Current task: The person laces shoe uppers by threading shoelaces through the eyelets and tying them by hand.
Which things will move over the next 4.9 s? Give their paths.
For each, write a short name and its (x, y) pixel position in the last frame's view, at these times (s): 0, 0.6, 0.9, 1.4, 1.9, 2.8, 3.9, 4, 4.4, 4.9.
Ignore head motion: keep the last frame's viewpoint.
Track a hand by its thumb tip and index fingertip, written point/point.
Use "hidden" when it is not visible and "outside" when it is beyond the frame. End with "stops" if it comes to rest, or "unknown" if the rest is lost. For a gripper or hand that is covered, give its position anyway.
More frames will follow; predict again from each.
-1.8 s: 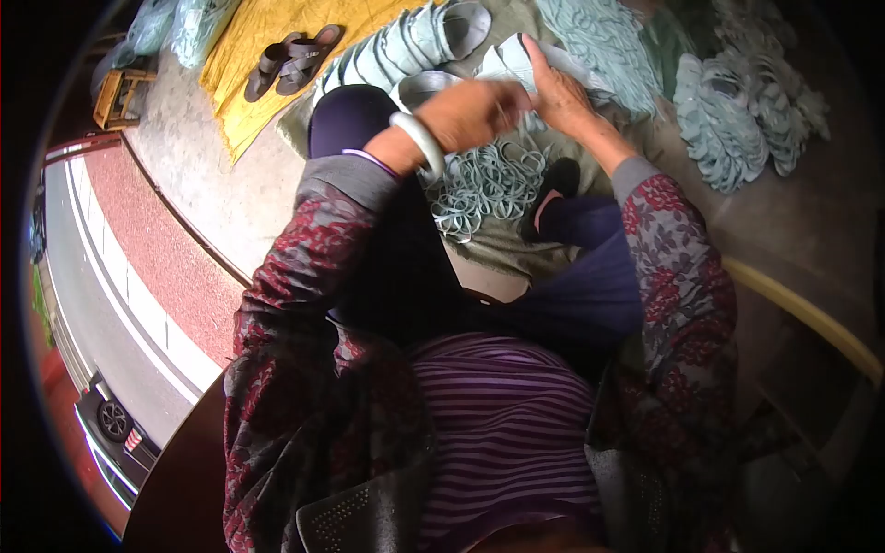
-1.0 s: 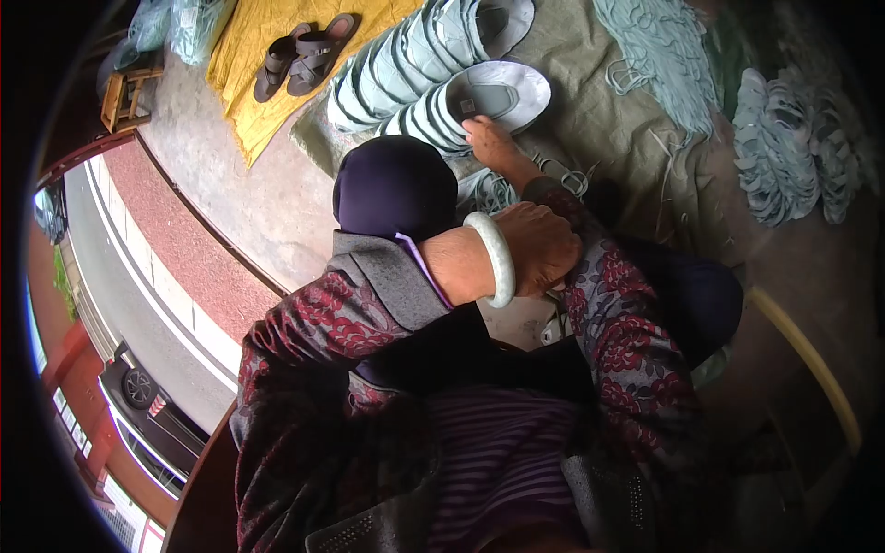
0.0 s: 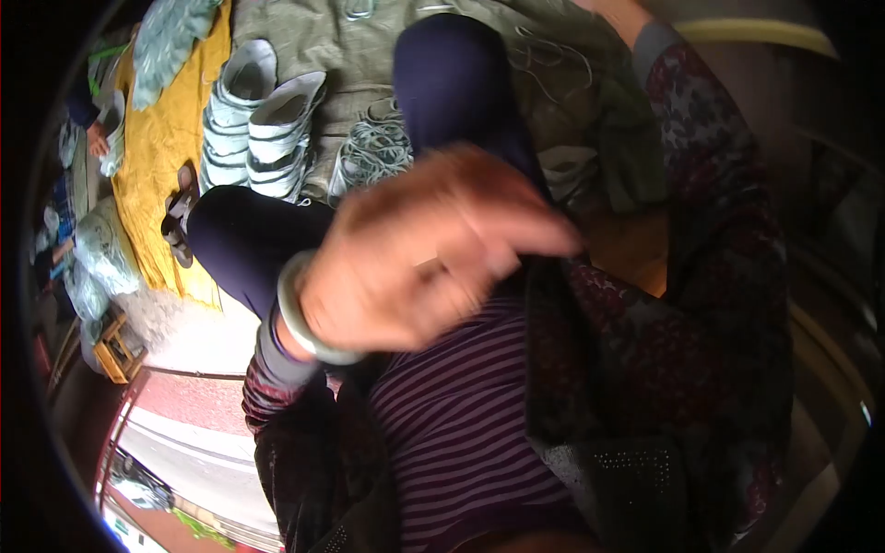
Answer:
light blue mesh shoe upper: (570, 166) (570, 166) (562, 168) (581, 107) outside (368, 167) (379, 147) stops
light blue shoelace: hidden hidden hidden hidden outside (347, 133) (334, 131) (338, 137) (320, 145) (315, 146)

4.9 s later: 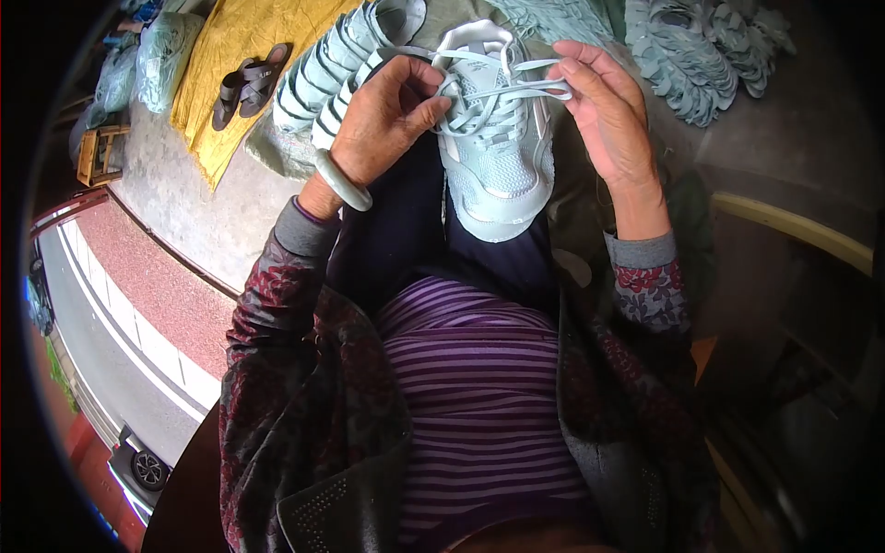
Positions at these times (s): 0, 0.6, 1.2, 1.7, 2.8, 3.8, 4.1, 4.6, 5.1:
left hand: (445, 105)/(437, 86) (415, 69)/(431, 66) (418, 61)/(433, 40) (423, 114)/(430, 99) (431, 97)/(435, 78) (421, 93)/(436, 87) (429, 96)/(431, 96) (430, 92)/(427, 97) (418, 80)/(422, 91)
right hand: (570, 66)/(553, 47) (565, 73)/(539, 62) (571, 64)/(546, 46) (568, 56)/(545, 40) (555, 43)/(528, 22) (557, 42)/(527, 34) (548, 60)/(525, 58) (518, 78)/(518, 88) (531, 64)/(520, 75)

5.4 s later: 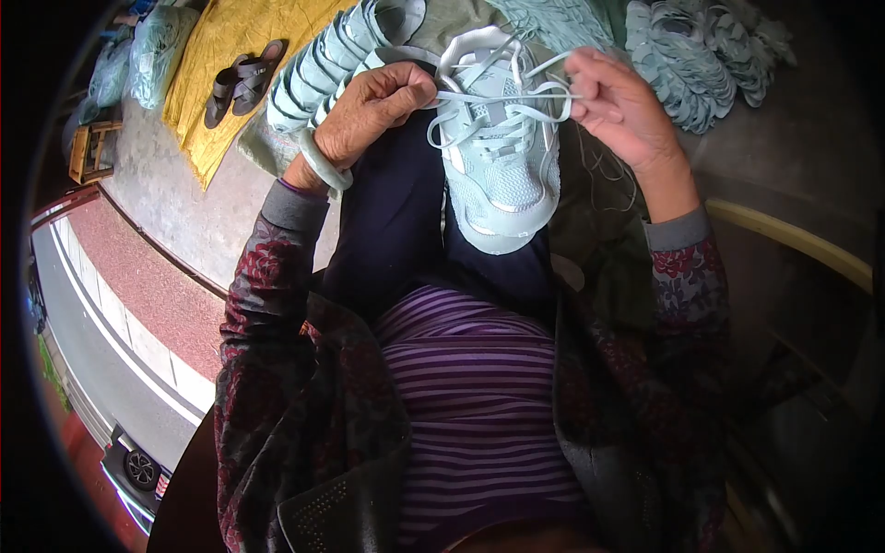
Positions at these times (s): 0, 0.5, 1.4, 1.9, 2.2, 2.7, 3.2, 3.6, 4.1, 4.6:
light blue mesh shoe upper: (499, 142) (499, 142) (487, 143) (499, 136) (500, 134) stops
light blue shoelace: (498, 101) (501, 103) (461, 104) (495, 103) (497, 100) (495, 96) (497, 101) (503, 103) (495, 110) (485, 112)
left hand: (430, 88)/(434, 98) (428, 82)/(434, 94) (407, 126)/(425, 111) (418, 113)/(410, 93) (425, 118)/(433, 95) (406, 100)/(412, 109) (437, 137)/(435, 108) (445, 117)/(445, 99) (410, 138)/(426, 122) (384, 171)/(397, 159)
right hand: (581, 66)/(562, 70) (676, 35)/(640, 18) (463, 150)/(472, 137) (497, 168)/(495, 152) (489, 158)/(482, 131) (453, 154)/(455, 145) (473, 185)/(475, 178) (483, 181)/(489, 177) (478, 177)/(483, 172) (477, 179)/(484, 174)

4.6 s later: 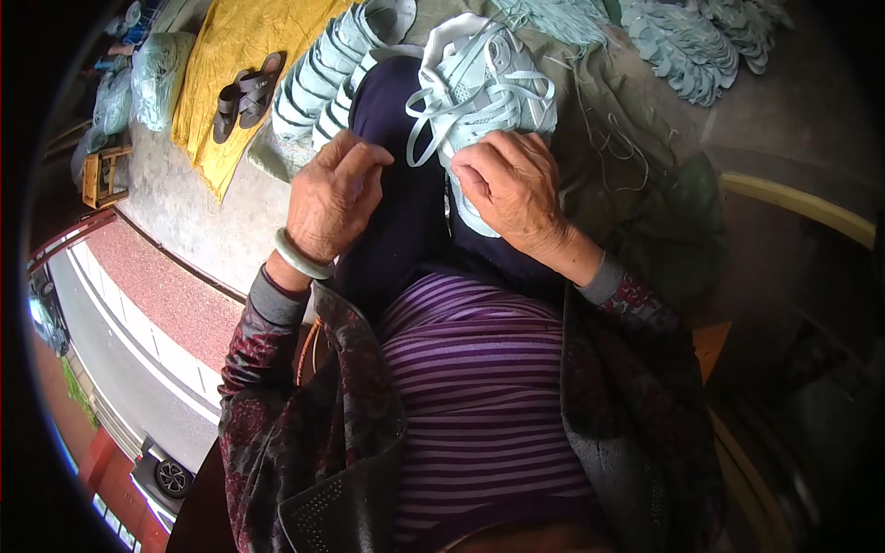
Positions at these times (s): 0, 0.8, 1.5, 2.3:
light blue shoelace: (463, 105) (448, 115) stops
left hand: (375, 171)/(386, 158) (343, 185)/(354, 174) (405, 136)/(396, 147) (345, 166)/(338, 144)
right hand: (463, 170)/(468, 165) (461, 166)/(463, 162) (459, 168)/(466, 163) (507, 119)/(509, 112)

